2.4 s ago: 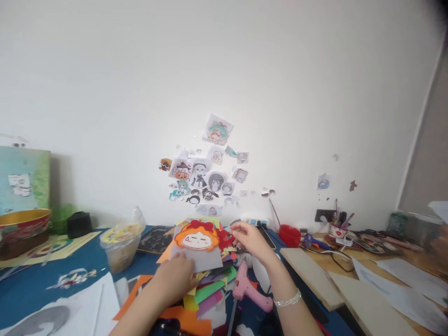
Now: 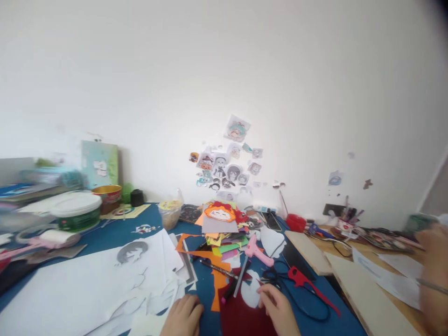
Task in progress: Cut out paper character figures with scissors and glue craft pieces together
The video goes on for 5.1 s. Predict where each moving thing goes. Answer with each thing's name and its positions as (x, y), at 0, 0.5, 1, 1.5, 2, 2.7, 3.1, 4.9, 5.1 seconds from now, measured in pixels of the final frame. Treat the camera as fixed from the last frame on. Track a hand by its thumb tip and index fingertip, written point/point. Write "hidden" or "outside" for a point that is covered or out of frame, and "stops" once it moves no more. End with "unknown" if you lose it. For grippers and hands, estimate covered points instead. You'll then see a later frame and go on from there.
cream sheet scrap with cut-out holes: (153, 317) (153, 317) (145, 322) (149, 318) (183, 318) (96, 229) hidden (130, 282) (130, 282)

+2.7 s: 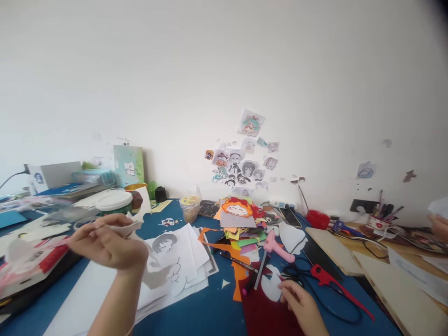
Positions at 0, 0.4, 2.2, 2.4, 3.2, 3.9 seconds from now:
cream sheet scrap with cut-out holes: (133, 219) hidden (161, 266) stops
dark gray paper hair template: (164, 243) (164, 243) (167, 243) (167, 239) (179, 217) (287, 296)

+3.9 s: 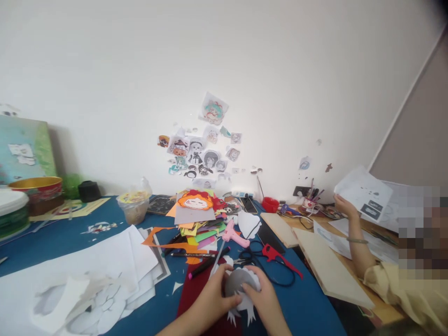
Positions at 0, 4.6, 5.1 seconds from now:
dark gray paper hair template: (239, 285) (246, 281) (263, 261)
white paper hair template with long pointed strands: (245, 301) hidden (249, 290)
right hand: (247, 284)/(245, 269) (251, 282)/(245, 267) (261, 261)/(259, 253)

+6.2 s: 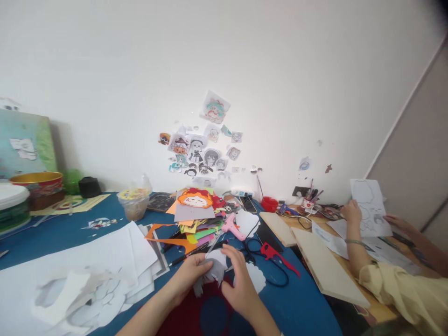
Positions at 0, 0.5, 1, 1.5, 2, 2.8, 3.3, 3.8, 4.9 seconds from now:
orange-haired character head cutout with red bow: (195, 198) (195, 198) (195, 198) (195, 198) (195, 198) (195, 198) (195, 198) (195, 198) (203, 188)
dark gray paper hair template: (210, 271) (208, 277) (208, 282) (203, 292) (207, 290) (202, 286) (197, 291) (211, 271) (211, 271)
white paper hair template with long pointed strands: (246, 287) (246, 287) (253, 275) (226, 279) (253, 265) (252, 274) (217, 280) (228, 281) (228, 281)
stack of colored sheets with gray top sheet: (194, 212) (194, 212) (194, 212) (194, 212) (194, 212) (194, 212) (194, 212) (193, 212) (198, 195)
left hand: (215, 262)/(219, 263) (217, 267)/(217, 252) (216, 273)/(218, 250) (215, 290)/(224, 254) (218, 276)/(221, 252) (215, 270)/(214, 265) (213, 258)/(215, 263) (202, 228)/(207, 206) (197, 200)/(199, 193)
right hand: (230, 283)/(221, 254) (250, 286)/(246, 268) (259, 265)/(258, 263) (233, 266)/(231, 271) (263, 257)/(260, 259) (259, 267)/(255, 263) (223, 272)/(222, 267) (225, 230)/(221, 227) unknown

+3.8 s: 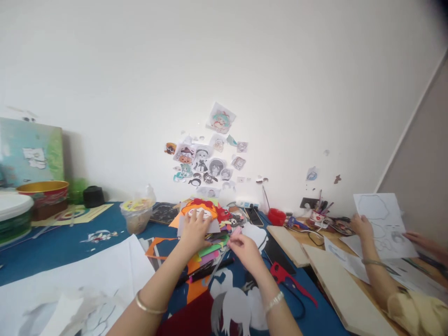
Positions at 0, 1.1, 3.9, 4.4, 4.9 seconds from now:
orange-haired character head cutout with red bow: (199, 208) (209, 199) (202, 211) stops
white paper hair template with long pointed strands: (236, 309) (236, 309) (232, 295) stops
stack of colored sheets with gray top sheet: (198, 225) (204, 206) (201, 222) stops
left hand: (207, 244)/(212, 219) (202, 212)/(205, 204) unknown

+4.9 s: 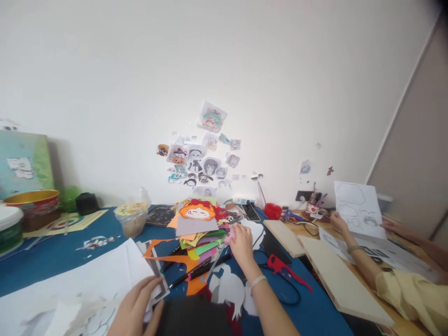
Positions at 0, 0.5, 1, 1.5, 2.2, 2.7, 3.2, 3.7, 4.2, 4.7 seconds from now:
orange-haired character head cutout with red bow: (197, 211) (197, 211) (202, 214) (219, 209) (235, 198) (246, 205) (231, 223) (236, 211) (221, 213) (199, 232)
left hand: (167, 289)/(168, 273) (192, 248)/(195, 249) (196, 251)/(199, 254) (194, 253)/(198, 256) (195, 255)/(199, 258) (196, 256)/(199, 260) (197, 256)/(200, 260) (196, 257)/(200, 260) (202, 253)/(204, 250) (186, 236)/(192, 233)
right hand: (233, 237)/(231, 227) (216, 229)/(210, 216) (217, 231)/(209, 226) (235, 216)/(232, 213) (243, 214)/(241, 216) (238, 213)/(236, 215) (238, 217)/(234, 214) (234, 216)/(230, 220) (228, 223)/(226, 227) (216, 226)/(213, 230)

